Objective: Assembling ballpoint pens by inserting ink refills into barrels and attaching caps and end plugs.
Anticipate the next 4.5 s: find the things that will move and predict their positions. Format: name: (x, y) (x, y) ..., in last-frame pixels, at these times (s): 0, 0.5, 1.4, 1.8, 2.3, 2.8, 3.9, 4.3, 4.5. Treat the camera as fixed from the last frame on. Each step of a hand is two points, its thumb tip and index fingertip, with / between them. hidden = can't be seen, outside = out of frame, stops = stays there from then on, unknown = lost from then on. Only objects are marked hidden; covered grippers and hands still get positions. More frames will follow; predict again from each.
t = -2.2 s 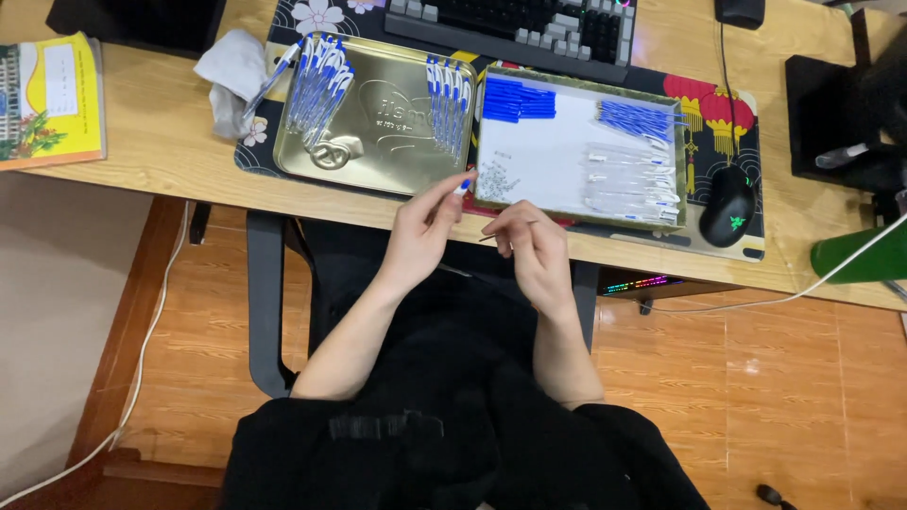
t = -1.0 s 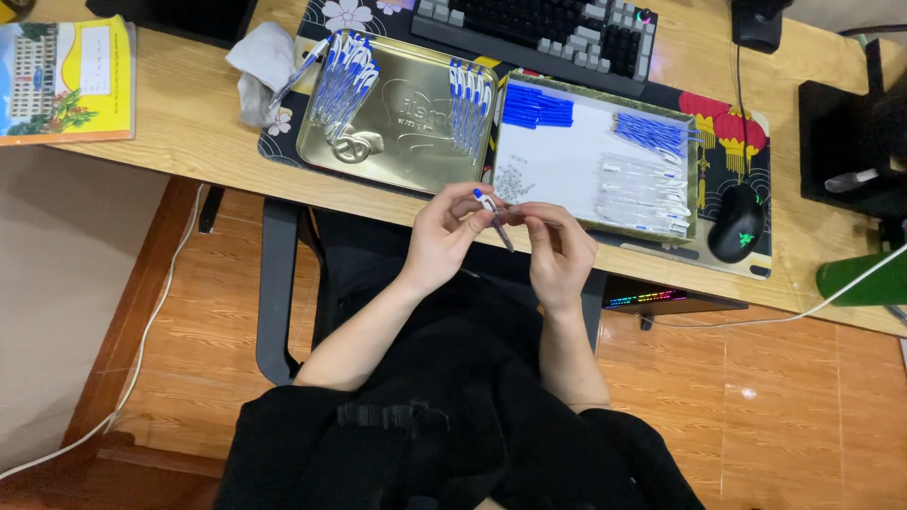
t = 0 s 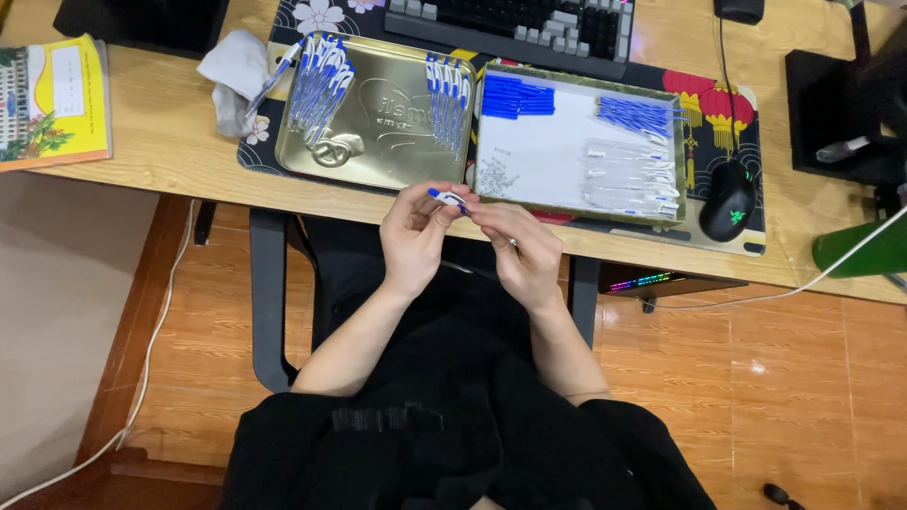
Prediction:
clear ballpoint pen: (451, 201) (480, 223) (443, 210) (456, 215) (474, 196) (477, 132) (537, 75) (503, 121) (514, 114)
blue ink refill: hidden hidden hidden hidden hidden hidden (480, 171) (475, 181) (449, 162)
blue pen plunger: hidden (504, 215) (523, 94) (511, 98) hidden hidden hidden hidden hidden
left hand: (456, 204)/(450, 184) (494, 224)/(496, 206) (449, 185)/(454, 173) (448, 185)/(452, 177) (435, 178)/(439, 174) (452, 184)/(458, 183) (478, 205)/(477, 169) (472, 203)/(475, 169) (450, 188)/(448, 155)
right hand: (480, 219)/(470, 217) (497, 210)/(492, 194) (524, 89)/(520, 89) (514, 102)/(513, 99) (466, 179)/(461, 164) (464, 160)/(463, 147) (522, 101)/(515, 100) (485, 158)/(483, 149) (513, 150)/(511, 146)

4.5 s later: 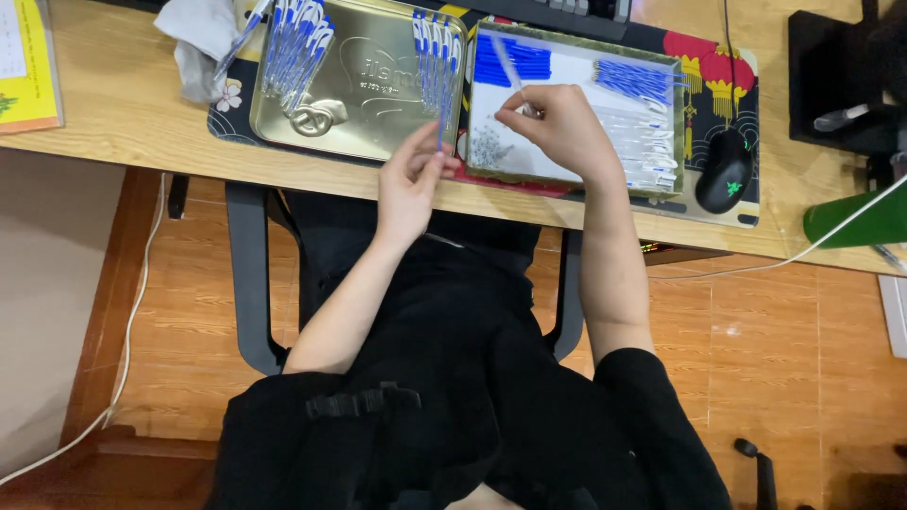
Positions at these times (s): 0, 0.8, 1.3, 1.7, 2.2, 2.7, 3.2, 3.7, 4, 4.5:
clear ballpoint pen: (512, 74) (582, 34) (641, 110) hidden hidden hidden hidden hidden hidden hidden
clear ballpoint pen: hidden hidden hidden hidden (316, 75) (469, 185) (444, 162) (432, 150) (431, 151) (451, 167)
thin metal pin tool: hidden hidden hidden hidden hidden (523, 159) (501, 153) (457, 168) (456, 169) (487, 199)
left hand: (442, 156)/(440, 119) (457, 150)/(455, 128) (449, 141)/(450, 122) (377, 88)/(383, 71) (320, 84)/(320, 59) (482, 189)/(486, 172) (434, 149)/(435, 133) (418, 148)/(421, 126) (425, 150)/(427, 133) (452, 168)/(451, 154)
right hand: (510, 114)/(508, 110) (594, 58)/(604, 69) (637, 99)/(638, 94) (644, 92)/(639, 90) (614, 80)/(603, 73) (544, 152)/(521, 134) (528, 173)/(514, 161) (467, 187)/(455, 175) (467, 185)/(455, 171) (502, 195)/(481, 183)

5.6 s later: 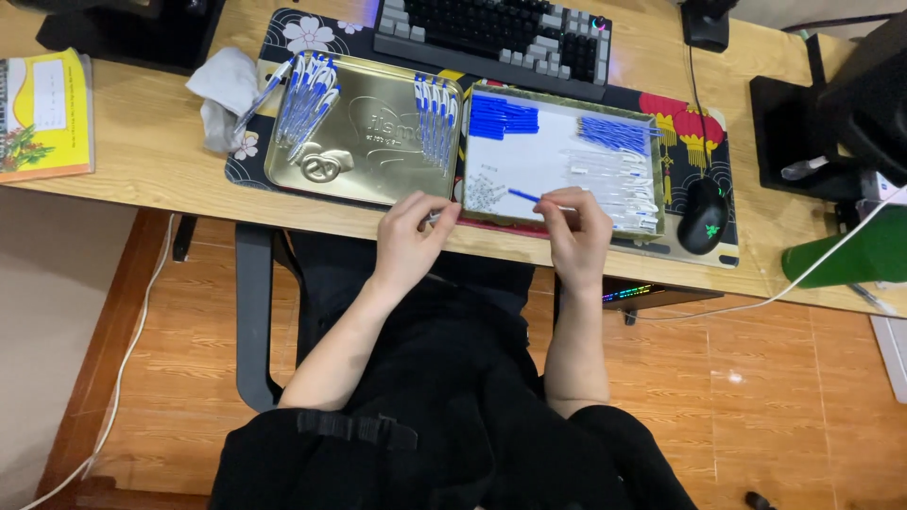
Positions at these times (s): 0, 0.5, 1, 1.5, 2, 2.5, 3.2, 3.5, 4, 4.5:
clear ballpoint pen: (432, 218) (425, 210) (425, 231) (429, 228) (441, 164) (440, 150) (446, 150) (446, 142) (489, 106) (563, 84)
blue ink refill: hidden hidden hidden hidden hidden hidden hidden hidden (457, 177) (467, 158)
blue pen plunger: (526, 195) (480, 205) (479, 200) (478, 195) (576, 113) (522, 107) (491, 104) hidden hidden hidden
left hand: (459, 208)/(454, 212) (448, 197)/(451, 196) (426, 193)/(440, 194) (420, 188)/(437, 195) (398, 173)/(412, 162) (398, 171)/(407, 157) (400, 174)/(408, 159) (416, 185)/(427, 175) (447, 200)/(452, 189) (448, 199)/(454, 188)
right hand: (539, 202)/(542, 202) (493, 206)/(490, 203) (488, 209)/(485, 200) (484, 201)/(484, 195) (575, 116)/(575, 117) (519, 107)/(518, 106) (485, 104)/(479, 104) (446, 156)/(441, 141) (479, 122)/(480, 126) (542, 95)/(532, 94)

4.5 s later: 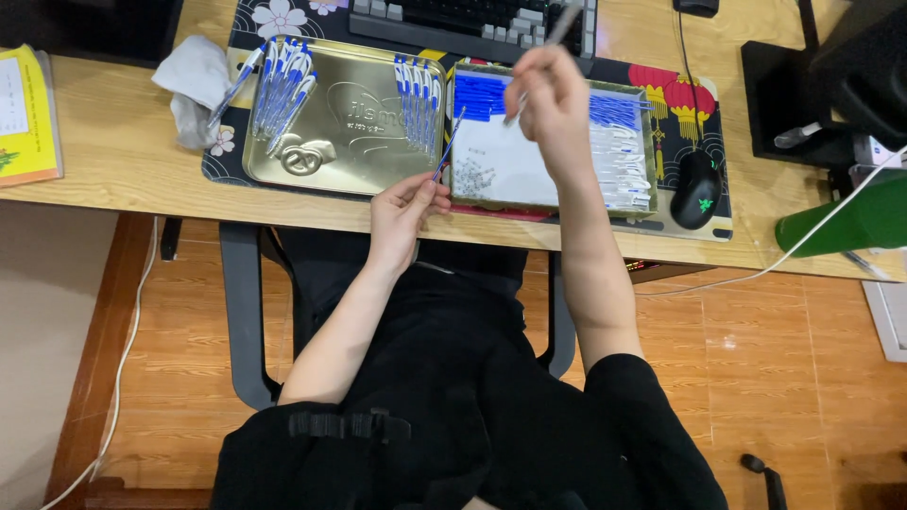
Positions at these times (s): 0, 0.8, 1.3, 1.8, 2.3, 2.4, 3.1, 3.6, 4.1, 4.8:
clear ballpoint pen: (546, 60) (513, 117) (502, 149) (581, 97) (612, 138) (607, 138) hidden hidden hidden hidden
clear ballpoint pen: hidden hidden hidden hidden hidden hidden (292, 106) (303, 104) (395, 142) (421, 188)
thin metal pin tool: hidden hidden hidden hidden hidden hidden hidden hidden (487, 178) (445, 205)
blue ink refill: (451, 142) (410, 133) (396, 131) hidden hidden hidden hidden hidden hidden hidden
left hand: (433, 186)/(439, 174) (414, 171)/(417, 162) (416, 173)/(419, 166) (443, 183)/(449, 166) (409, 162)/(414, 152) (401, 159)/(407, 149) (331, 115)/(322, 113) (305, 108)/(302, 108) (386, 146)/(394, 125) (413, 188)/(396, 152)
right hand: (524, 72)/(514, 71) (507, 148)/(517, 154) (477, 171)/(477, 166) (586, 100)/(597, 116) (623, 135)/(621, 137) (616, 142)/(616, 136) (602, 111)/(600, 103) (557, 130)/(542, 129) (520, 174)/(506, 177) (459, 215)/(444, 200)

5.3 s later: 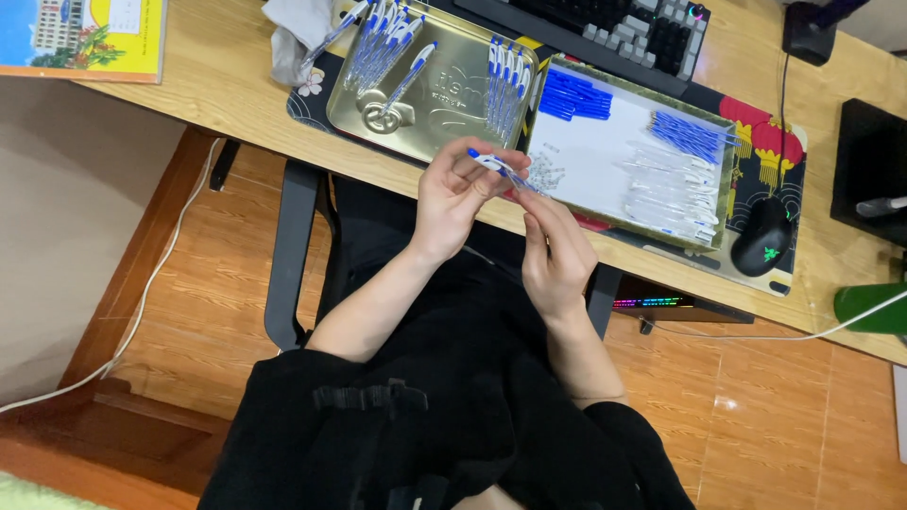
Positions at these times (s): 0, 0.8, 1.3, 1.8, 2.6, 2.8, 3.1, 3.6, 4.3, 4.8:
clear ballpoint pen: (502, 170) (524, 206) (504, 183) (491, 166) (491, 180) (490, 183) (487, 222) (569, 152) (584, 113) (548, 163)
blue ink refill: hidden hidden hidden hidden hidden hidden hidden hidden (559, 163) (507, 122)
blue pen plunger: hidden hidden (559, 185) (572, 97) (555, 118) (557, 113) (564, 116) (564, 116) hidden hidden
left hand: (497, 171)/(490, 147) (540, 207)/(546, 193) (527, 187)/(529, 178) (511, 167)/(511, 155) (511, 172)/(515, 163) (511, 175)/(518, 163) (504, 173)/(516, 165) (521, 188)/(530, 180) (531, 195)/(537, 184) (500, 161)/(507, 153)
right hand: (528, 211)/(519, 194) (549, 207)/(546, 193) (580, 182)/(578, 178) (575, 97)/(570, 93) (558, 120)/(557, 123) (554, 114)/(556, 114) (543, 156)/(539, 152) (540, 170)/(542, 157) (584, 143)/(579, 143) (559, 182)/(556, 181)

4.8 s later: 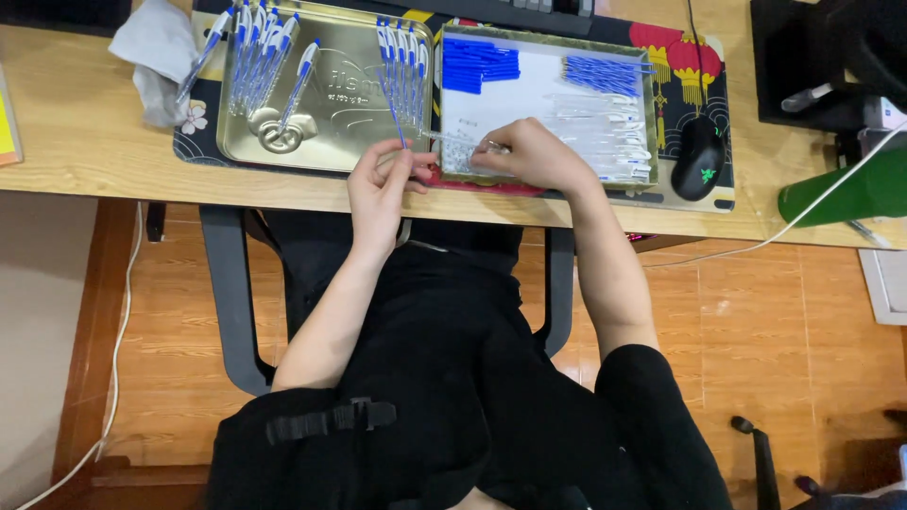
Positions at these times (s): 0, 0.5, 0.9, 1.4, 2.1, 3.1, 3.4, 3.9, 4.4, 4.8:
clear ballpoint pen: (461, 140) (469, 105) (606, 49) (607, 114) hidden hidden hidden hidden hidden hidden
clear ballpoint pen: (299, 84) (299, 84) (299, 84) (299, 84) (279, 84) (419, 167) (426, 164) (425, 162) (424, 168) (437, 165)
blue ink refill: (394, 113) (521, 83) (597, 64) (586, 68) stops
left hand: (408, 152)/(414, 142) (457, 179)/(459, 152) (432, 154)/(443, 140) (341, 106)/(342, 91) (291, 98)/(280, 74) (420, 159)/(429, 142) (431, 169)/(425, 146) (431, 170)/(422, 141) (432, 170)/(431, 150) (441, 174)/(441, 153)
right hand: (476, 158)/(475, 157) (482, 126)/(476, 123) (598, 69)/(613, 57) (623, 127)/(626, 111) (613, 136)/(554, 137) (462, 181)/(450, 153) (452, 179)/(441, 165) (449, 180)/(435, 160) (450, 188)/(434, 169) (463, 183)/(441, 167)

